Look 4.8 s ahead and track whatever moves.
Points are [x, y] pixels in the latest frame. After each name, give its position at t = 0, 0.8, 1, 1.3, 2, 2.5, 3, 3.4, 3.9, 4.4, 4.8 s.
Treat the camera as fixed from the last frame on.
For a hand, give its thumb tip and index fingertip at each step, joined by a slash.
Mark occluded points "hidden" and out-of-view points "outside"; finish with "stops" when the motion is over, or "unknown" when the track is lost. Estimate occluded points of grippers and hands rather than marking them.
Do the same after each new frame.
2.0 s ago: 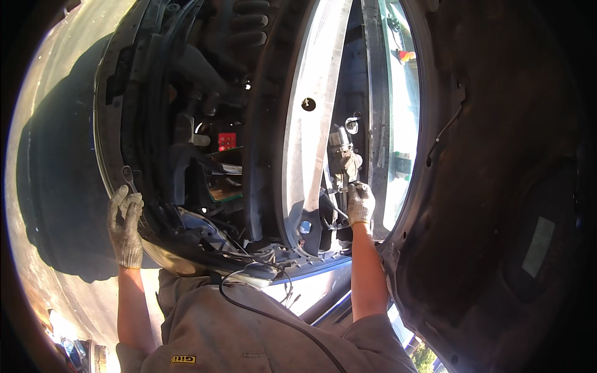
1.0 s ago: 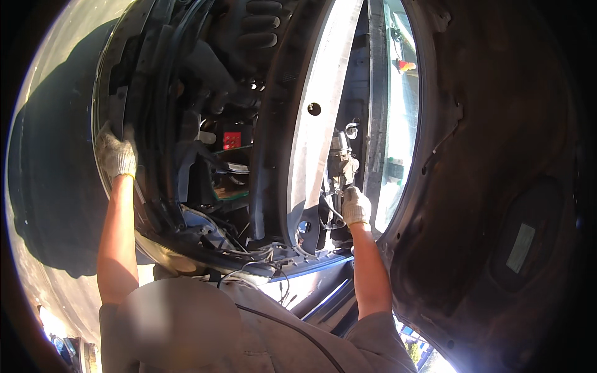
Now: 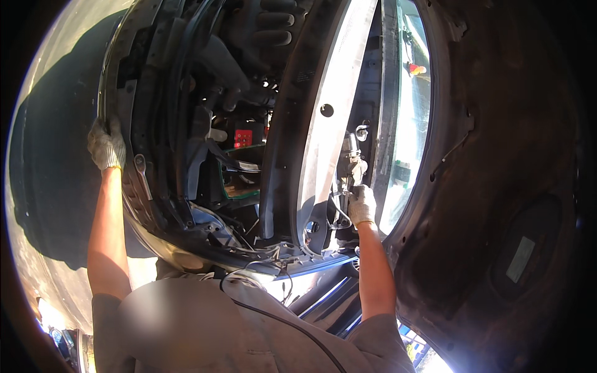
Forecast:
left hand: [113, 114]/[100, 118] [115, 112]/[104, 117] [115, 113]/[105, 117] [114, 112]/[105, 115] [357, 155]/[356, 130] [370, 148]/[361, 122] [389, 147]/[380, 119] [330, 97]/[307, 57] [375, 154]/[366, 130] [360, 134]/[352, 130] [358, 135]/[351, 133]
right hand: [352, 191]/[356, 189] [354, 191]/[357, 187] [353, 193]/[358, 192] [351, 193]/[357, 192] [350, 195]/[355, 198] [349, 193]/[353, 192] [351, 194]/[353, 195] [350, 194]/[350, 195] [349, 197]/[352, 197] stops

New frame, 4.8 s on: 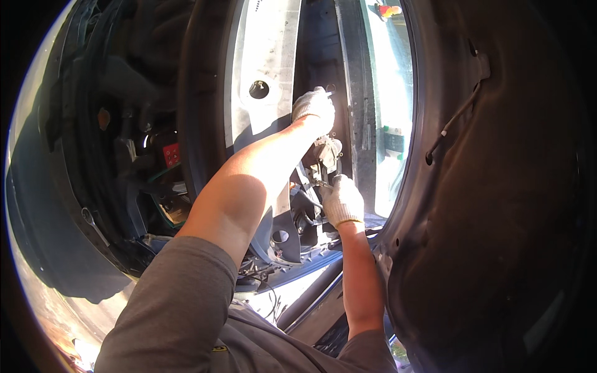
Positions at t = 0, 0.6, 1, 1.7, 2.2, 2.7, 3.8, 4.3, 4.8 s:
left hand: [327, 104]/[319, 104] [329, 107]/[322, 104] [334, 109]/[322, 93] [152, 78]/[143, 41] [56, 155]/[49, 144] [69, 143]/[58, 135] [72, 133]/[60, 127] stops
right hand: [327, 184]/[334, 188] [325, 183]/[333, 183] [329, 185]/[334, 180] [328, 182]/[336, 177] [339, 181]/[341, 179] [344, 86]/[348, 84] [329, 94]/[334, 91] [333, 98]/[340, 89] [330, 90]/[333, 86]

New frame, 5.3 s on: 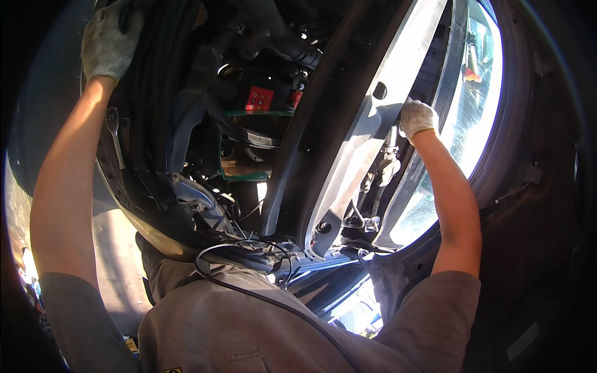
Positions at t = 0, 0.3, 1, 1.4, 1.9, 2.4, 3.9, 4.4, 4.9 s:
left hand: [127, 21]/[129, 7] [135, 14]/[123, 2] stops

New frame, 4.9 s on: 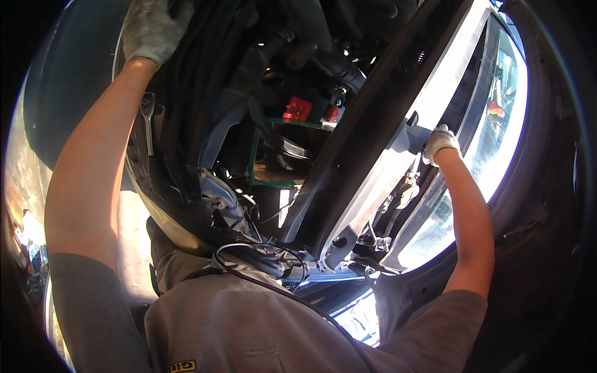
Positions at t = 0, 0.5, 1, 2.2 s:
right hand: [432, 153]/[435, 143] [431, 148]/[434, 145] [426, 142]/[428, 129] [431, 151]/[435, 136]

